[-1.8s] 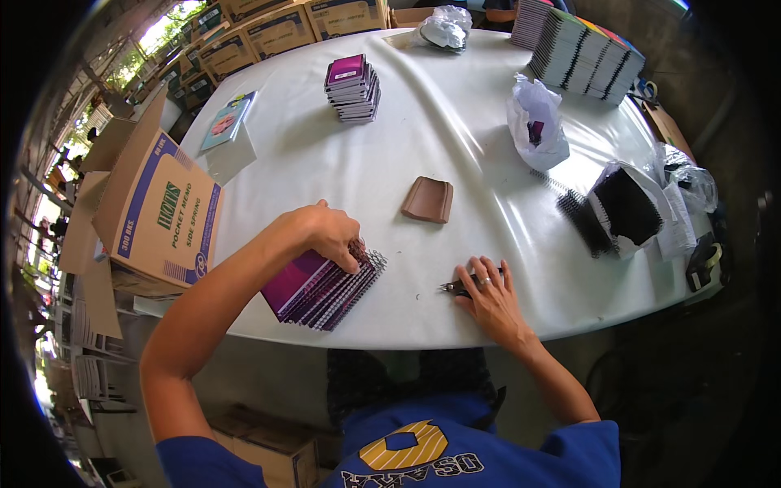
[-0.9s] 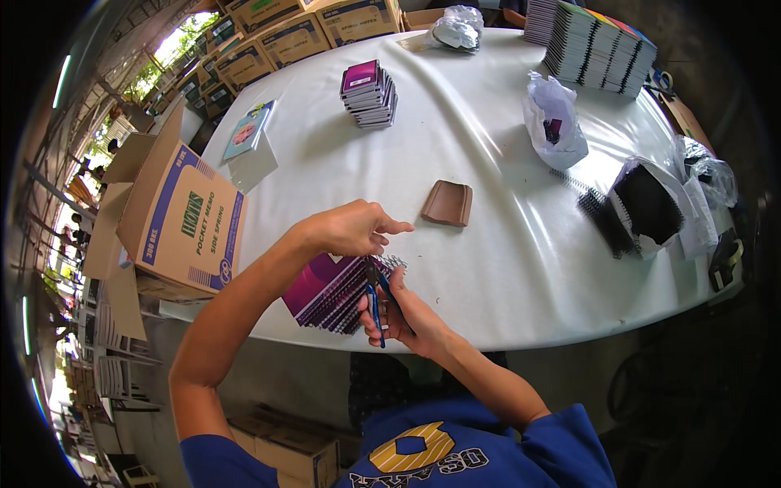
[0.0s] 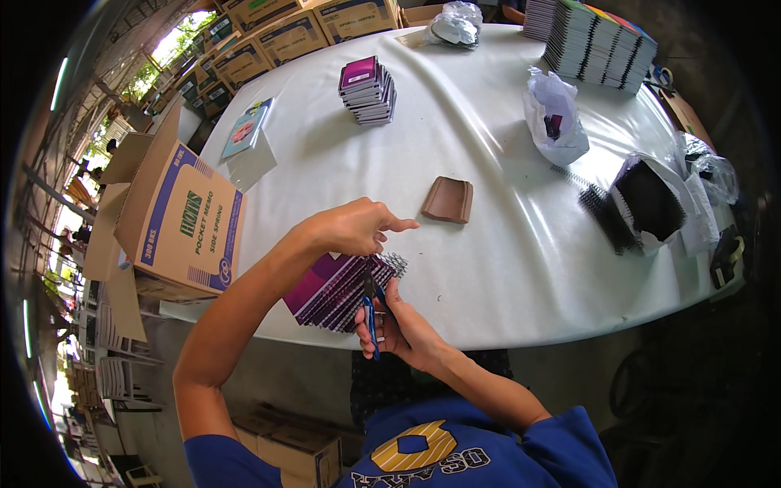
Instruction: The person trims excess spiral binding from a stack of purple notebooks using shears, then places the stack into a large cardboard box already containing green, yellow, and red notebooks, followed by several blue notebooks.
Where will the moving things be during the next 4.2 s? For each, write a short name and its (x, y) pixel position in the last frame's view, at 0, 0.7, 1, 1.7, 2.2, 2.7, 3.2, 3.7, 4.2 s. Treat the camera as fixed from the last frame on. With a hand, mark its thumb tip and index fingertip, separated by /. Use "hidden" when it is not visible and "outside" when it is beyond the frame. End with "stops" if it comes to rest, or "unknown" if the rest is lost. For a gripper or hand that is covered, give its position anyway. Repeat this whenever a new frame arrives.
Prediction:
blue-handled cutting pliers: (372, 307) (376, 306) (381, 306) (388, 300) (395, 301) (392, 308) (394, 310) (395, 311) (398, 303)
right hand: (396, 278)/(361, 320) (398, 278)/(367, 319) (399, 282)/(368, 325) (406, 277)/(378, 317) (411, 278)/(383, 318) (413, 281)/(381, 320) (412, 285)/(382, 324) (414, 286)/(385, 326) (412, 277)/(387, 316)

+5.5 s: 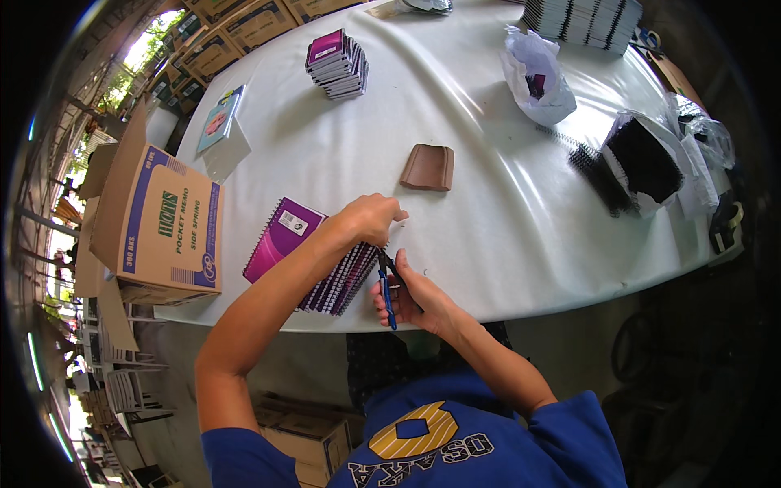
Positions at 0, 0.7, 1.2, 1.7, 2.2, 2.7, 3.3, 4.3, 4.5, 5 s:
blue-handled cutting pliers: (387, 283) (388, 280) (383, 277) (385, 284) (459, 231) (467, 240) (467, 240) (467, 240) (450, 238) (396, 277)
stack of purple spiral notebooks: (311, 259) (311, 259) (311, 259) (311, 259) (311, 259) (311, 259) (311, 259) (309, 262) (313, 261) (308, 237)
left hand: (374, 241)/(401, 215) (377, 240)/(402, 221) (375, 238)/(400, 216) (377, 237)/(410, 214) (391, 228)/(419, 204) (342, 211)/(343, 151) (233, 320)/(214, 293) (353, 321)/(307, 309) (354, 309)/(313, 302) (324, 290)/(282, 270)
right hand: (402, 249)/(378, 295) (401, 255)/(386, 300) (394, 248)/(381, 292) (397, 251)/(379, 294) (447, 243)/(474, 242) (389, 252)/(381, 242) (444, 189)/(433, 178) (531, 53)/(523, 41) (482, 252)/(496, 222) (459, 269)/(445, 243)

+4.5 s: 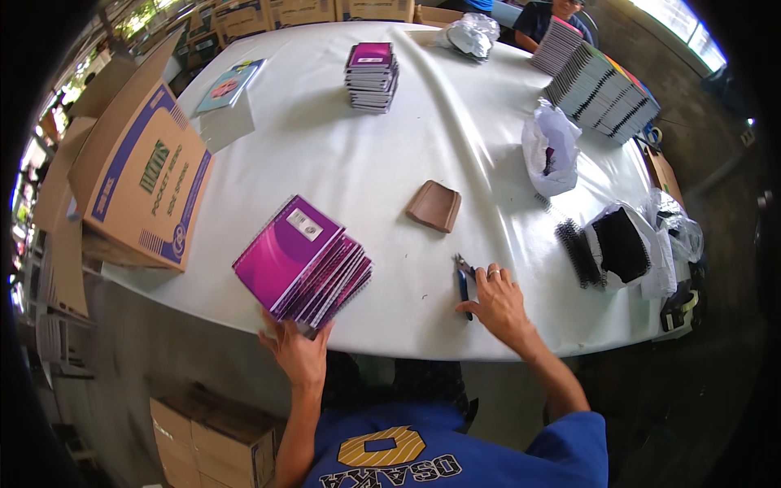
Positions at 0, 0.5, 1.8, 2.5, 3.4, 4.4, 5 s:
blue-handled cutting pliers: (465, 281) (412, 307) (300, 327) (293, 341) (286, 338) (291, 335) (301, 340)
stack of purple spiral notebooks: (303, 266) (298, 243) (259, 278) stops
left hand: (327, 323)/(285, 307) (297, 297)/(258, 265) (331, 295)/(259, 271) (335, 293)/(258, 271) (335, 287)/(254, 266) (341, 288)/(258, 274) (340, 288)/(259, 274)
right hand: (463, 294)/(482, 271) (441, 306)/(434, 279) (385, 287)/(362, 289) (401, 288)/(371, 287) (396, 282)/(370, 279) (395, 283)/(371, 285) (385, 297)/(379, 284)

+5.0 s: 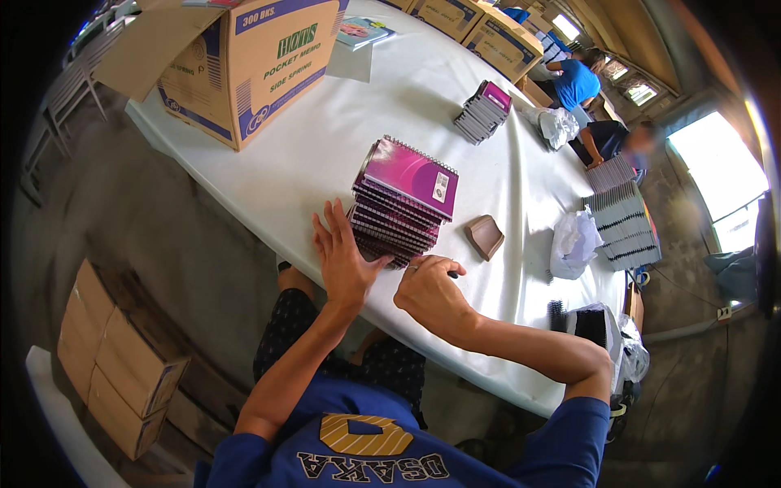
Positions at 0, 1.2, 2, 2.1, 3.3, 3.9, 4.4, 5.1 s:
blue-handled cutting pliers: (447, 272) (438, 254) (447, 247) (447, 247) (440, 255) (447, 249) (458, 234) (463, 231)
left hand: (390, 257)/(333, 202) (397, 249)/(347, 188) (401, 245)/(353, 181) (402, 245)/(356, 181) (439, 183)/(445, 164) unknown
right hand: (439, 283)/(441, 270) (463, 266)/(443, 254) (465, 257)/(454, 249) (466, 257)/(455, 249) (468, 275)/(468, 261) (468, 265)/(463, 255) (479, 241)/(470, 236) (473, 241)/(462, 236)

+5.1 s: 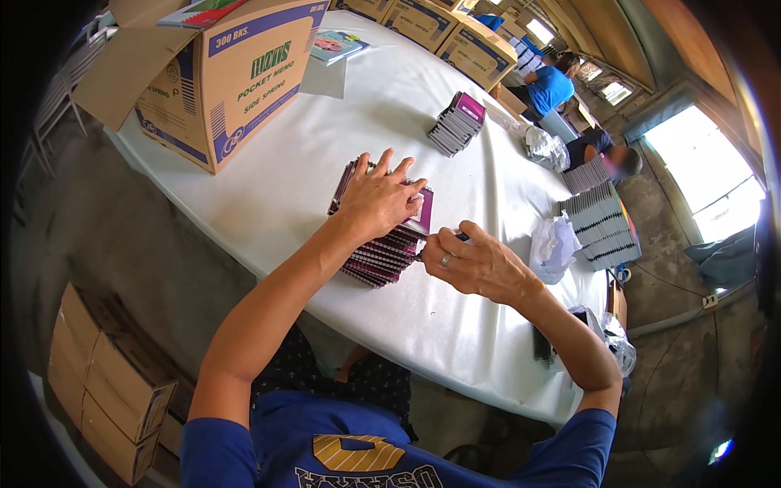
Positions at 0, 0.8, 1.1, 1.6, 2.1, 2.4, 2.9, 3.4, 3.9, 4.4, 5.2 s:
blue-handled cutting pliers: (439, 246) (438, 245) (428, 248) (435, 249) (436, 254) (434, 253) (435, 246) (428, 246) (448, 229) (439, 240) (445, 238)
right hand: (450, 256)/(439, 252) (452, 255)/(438, 250) (450, 259)/(445, 253) (455, 260)/(446, 255) (463, 262)/(447, 251) (460, 261)/(445, 250) (458, 254)/(447, 246) (447, 262)/(445, 256) (468, 236)/(458, 222) (458, 248)/(446, 245) (470, 241)/(454, 234)

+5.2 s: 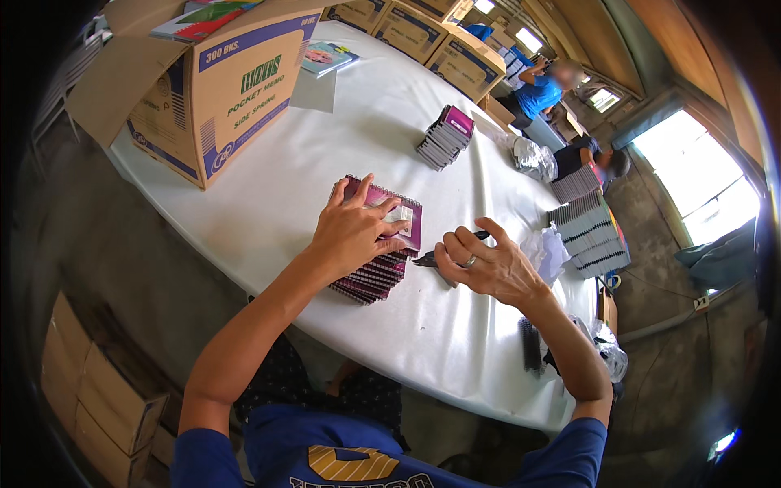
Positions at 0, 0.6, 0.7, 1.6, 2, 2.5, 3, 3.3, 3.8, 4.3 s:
blue-handled cutting pliers: (434, 256) (435, 256) (431, 259) (438, 337) stops
stack of purple spiral notebooks: (377, 240) (377, 240) (377, 240) (377, 240) (375, 236) (379, 244) (367, 247) (359, 248) (380, 244) (380, 244)
small bunch of purple spiral notebooks: hidden hidden hidden hidden hidden (400, 234) (411, 233) (423, 239) (452, 269) (406, 318)
right hand: (459, 259)/(443, 252) (462, 260)/(450, 255) (455, 267)/(448, 260) (440, 198)/(440, 191) (375, 197)/(374, 222) (414, 212)/(405, 233) (420, 216)/(412, 223) (434, 221)/(427, 228) (472, 265)/(453, 246) (411, 331)/(418, 296)

